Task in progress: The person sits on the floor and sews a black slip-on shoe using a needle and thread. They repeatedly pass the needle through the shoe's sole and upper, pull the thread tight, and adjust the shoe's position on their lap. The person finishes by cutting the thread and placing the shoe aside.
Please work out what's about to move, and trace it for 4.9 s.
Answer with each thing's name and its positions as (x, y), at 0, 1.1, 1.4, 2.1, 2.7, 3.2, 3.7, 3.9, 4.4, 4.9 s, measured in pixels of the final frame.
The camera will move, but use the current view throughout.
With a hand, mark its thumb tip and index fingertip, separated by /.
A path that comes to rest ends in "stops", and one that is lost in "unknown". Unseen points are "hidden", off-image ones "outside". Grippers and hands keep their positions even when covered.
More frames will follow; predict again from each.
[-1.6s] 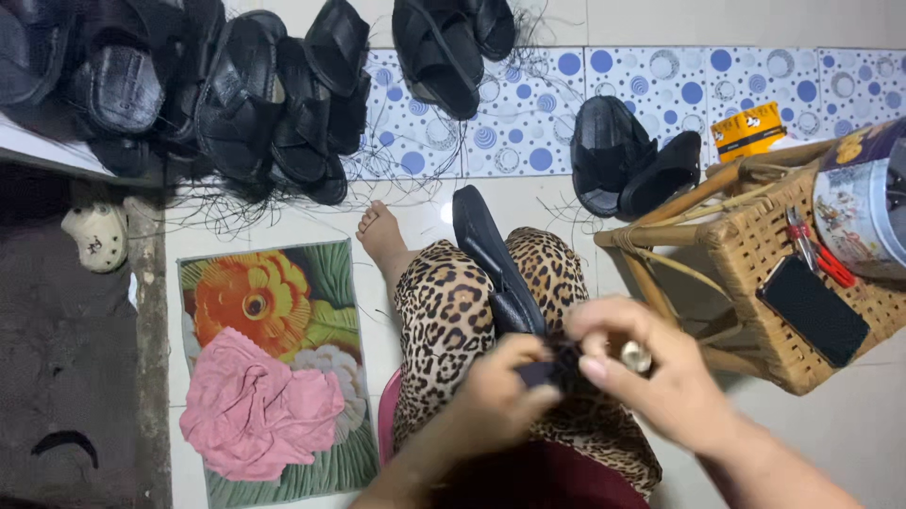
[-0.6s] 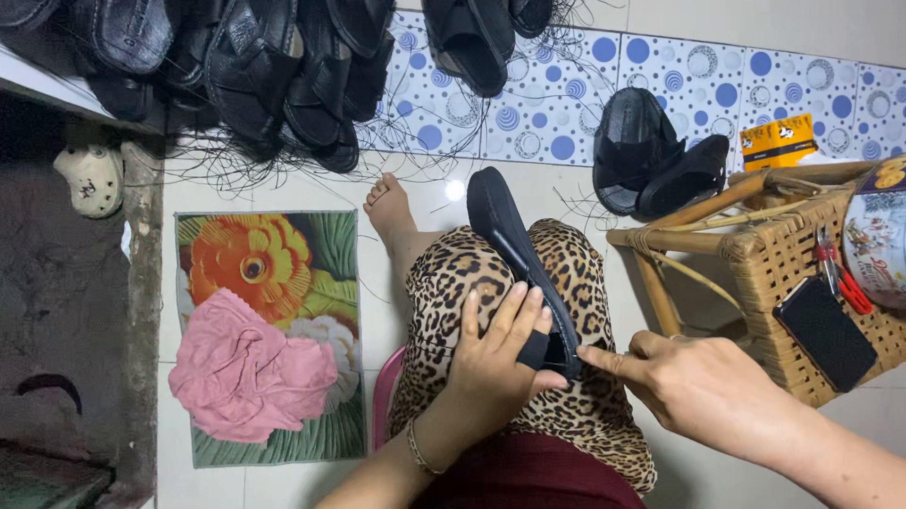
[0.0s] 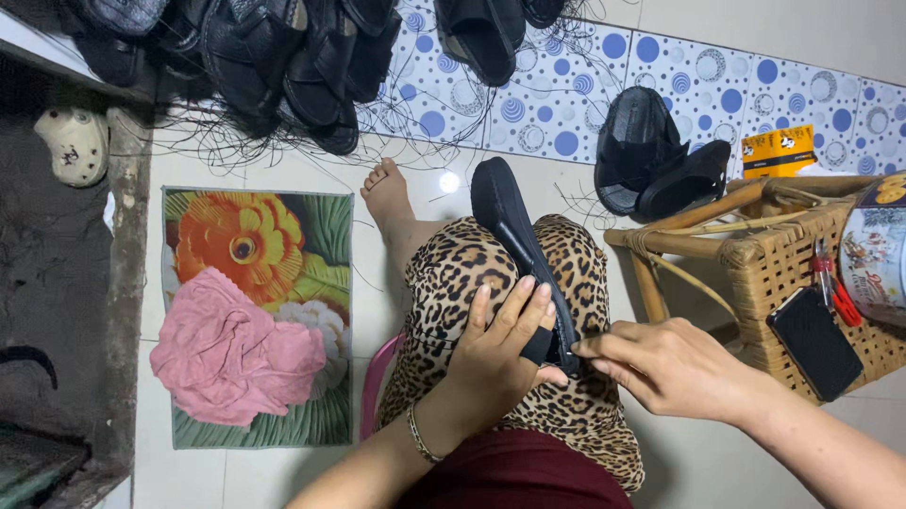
wooden-handled sewing awl: (595, 356) (615, 373) (674, 377) (593, 387) (719, 336) (634, 350) (804, 332) (636, 356) (641, 375) (665, 365)
left hand: (576, 381)/(535, 338) (542, 375)/(533, 387) (520, 336)/(531, 312) (529, 367)/(494, 381) (523, 413)/(479, 415) (506, 388)/(476, 405) (508, 408)/(498, 405) (516, 359)/(540, 364) (397, 271)/(418, 293) (545, 386)/(539, 348)
right hand: (599, 369)/(582, 355) (623, 398)/(584, 362) (651, 396)/(625, 343) (565, 385)/(554, 375) (700, 304)/(707, 309) (602, 345)/(589, 333) (820, 276)/(824, 264) (610, 343)/(601, 295) (639, 332)/(620, 375) (609, 337)/(589, 315)

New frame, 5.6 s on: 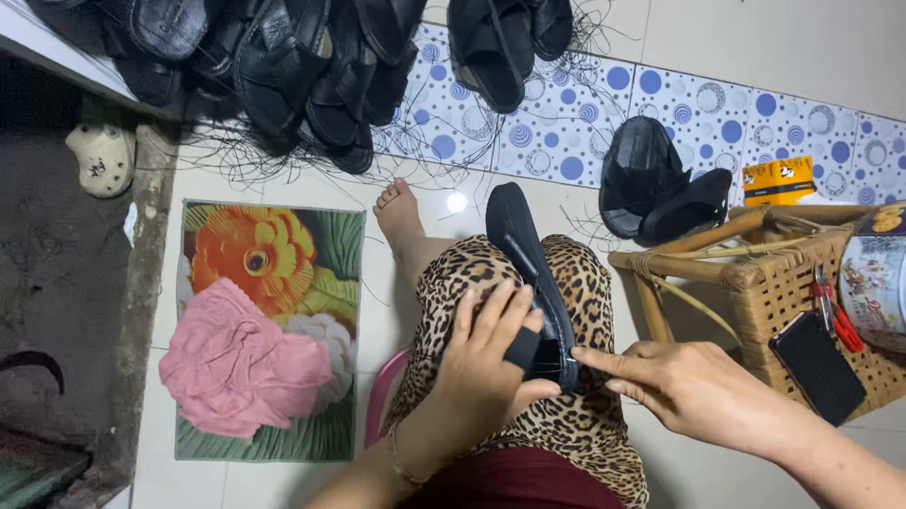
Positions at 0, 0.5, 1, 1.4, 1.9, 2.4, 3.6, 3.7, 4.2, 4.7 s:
wooden-handled sewing awl: (606, 370) (618, 374) (597, 365) (590, 362) (590, 362) (630, 367) (691, 364) (667, 364) (593, 361) (602, 374)
left hand: (560, 394)/(531, 324) (575, 393)/(542, 334) (580, 389)/(546, 315) (555, 391)/(539, 351) (541, 372)/(533, 389) (544, 359)/(546, 338) (578, 390)/(550, 328) (578, 390)/(546, 354) (557, 360)/(545, 364) (552, 357)/(552, 350)
right hand: (615, 393)/(575, 354) (629, 383)/(582, 357) (604, 377)/(591, 358) (586, 373)/(588, 354) (591, 376)/(585, 354) (638, 378)/(592, 352) (663, 352)/(649, 341) (636, 360)/(621, 347) (577, 352)/(569, 349) (599, 339)/(583, 347)

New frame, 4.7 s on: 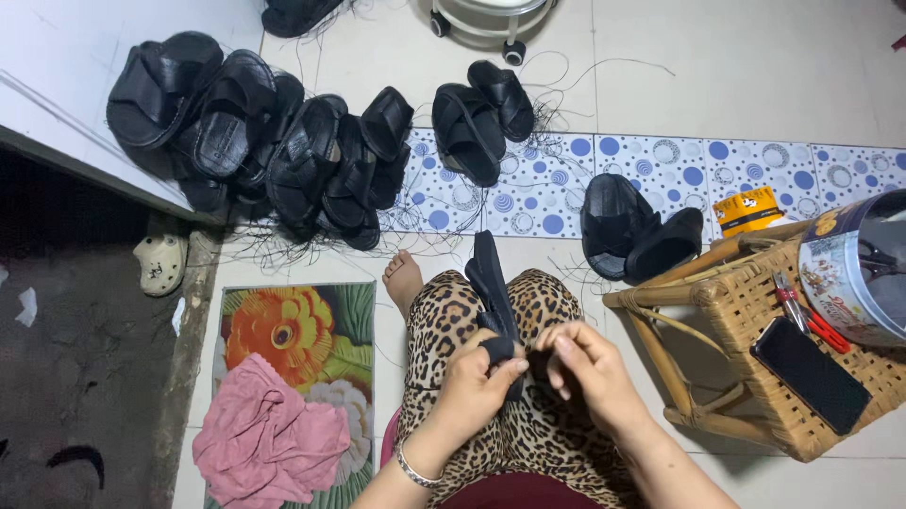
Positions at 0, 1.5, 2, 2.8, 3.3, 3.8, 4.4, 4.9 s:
wooden-handled sewing awl: (566, 370) (535, 398) (537, 406) (594, 448) (589, 477) (631, 406) (601, 391) (567, 372)
left hand: (523, 363)/(523, 356) (488, 427)/(481, 432) (487, 409)/(494, 415) (535, 415)/(541, 402) (528, 417)/(552, 395) (381, 367)/(389, 378) (447, 471)/(439, 474) (231, 402)/(192, 415)
right hand: (557, 339)/(548, 350) (514, 403)/(502, 387) (516, 398)/(511, 394) (576, 461)/(586, 463) (571, 503)/(545, 477) (614, 366)/(606, 338) (591, 359)/(577, 336) (554, 377)/(551, 335)

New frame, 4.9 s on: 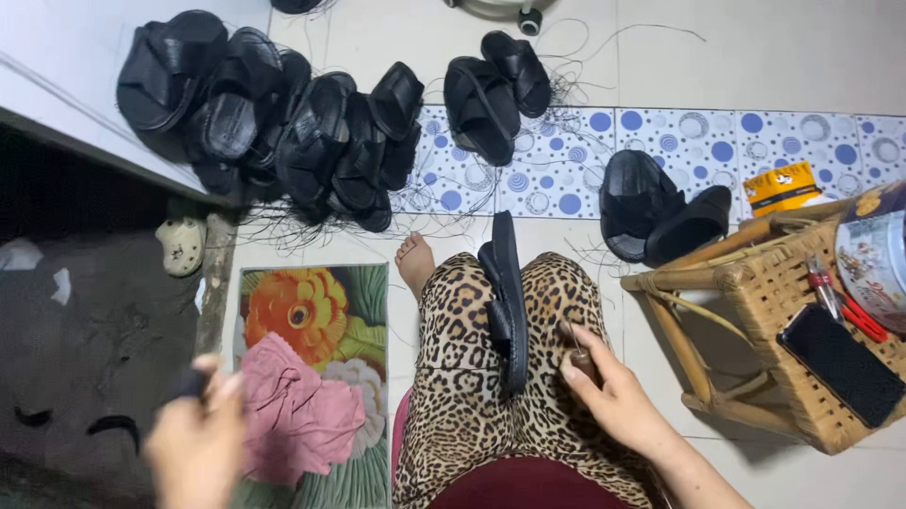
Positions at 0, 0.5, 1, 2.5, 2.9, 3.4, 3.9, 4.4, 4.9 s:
wooden-handled sewing awl: (582, 365) (555, 395) (527, 388) (528, 379) (524, 370) (540, 375) (534, 373) (531, 370) (527, 372)
left hand: (246, 389)/(209, 402) (518, 382)/(479, 404) (502, 387)/(461, 405) (513, 383)/(479, 407) (525, 393)/(500, 405) (481, 356)/(491, 356) (491, 369)/(495, 360) (475, 387)/(473, 387) (465, 424)/(464, 421)
right hand: (568, 370)/(566, 326) (551, 401)/(532, 364) (533, 396)/(504, 366) (530, 384)/(502, 357) (525, 380)/(516, 358) (536, 386)/(531, 363) (535, 386)/(532, 364) (532, 382)/(531, 363) (529, 385)/(519, 361)

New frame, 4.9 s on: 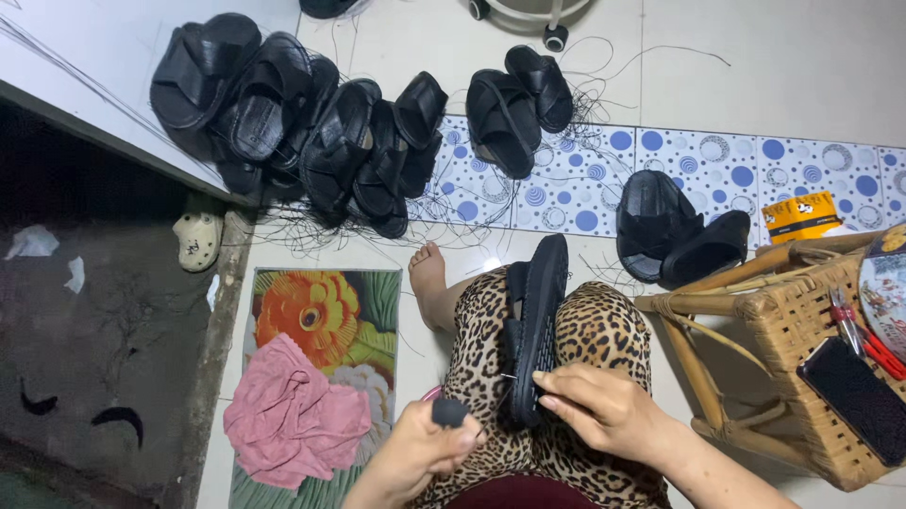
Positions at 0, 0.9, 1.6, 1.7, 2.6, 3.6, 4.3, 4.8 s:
black cross-strap sandal: (534, 331) (534, 330) (530, 326) (531, 321) (533, 316) (540, 311) (538, 307) (541, 320)
wooden-handled sewing awl: (545, 389) (572, 406) (629, 421) (617, 407) (588, 434) hidden (618, 428) (640, 399)
left hand: (479, 437)/(477, 434) (511, 405)/(512, 363) (541, 402)/(513, 331) (546, 393)/(518, 325) (553, 400)/(560, 353) (580, 411)/(560, 334) (579, 403)/(568, 344) (529, 371)/(524, 313)
right hand: (547, 402)/(537, 378) (578, 419)/(544, 391) (624, 434)/(603, 377) (608, 418)/(595, 363) (620, 407)/(592, 428) (871, 398)/(841, 370) (632, 393)/(628, 441) (613, 401)/(643, 334)

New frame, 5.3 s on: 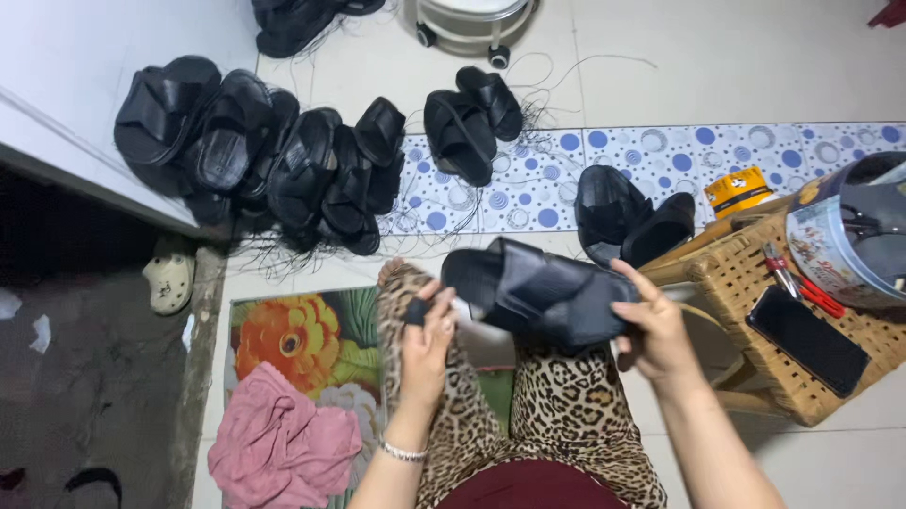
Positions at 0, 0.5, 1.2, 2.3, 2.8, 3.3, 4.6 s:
black cross-strap sandal: (541, 294) (547, 322) (545, 330) (516, 298) (488, 270) (575, 237) (639, 206)
wooden-handled sewing awl: (616, 336) (628, 323) (614, 308) (602, 340) (552, 359) (595, 322) hidden
left hand: (449, 319)/(430, 284) (495, 374)/(483, 360) (488, 367)/(500, 359) (485, 359)/(501, 333) (488, 351)/(480, 313) (484, 351)/(494, 319) (480, 306)/(495, 330)
right hand: (613, 308)/(617, 261) (633, 265)/(605, 256) (586, 291)/(578, 262) (591, 283)/(577, 269) (529, 330)/(525, 297) (596, 268)/(598, 269) (492, 285)/(480, 300)

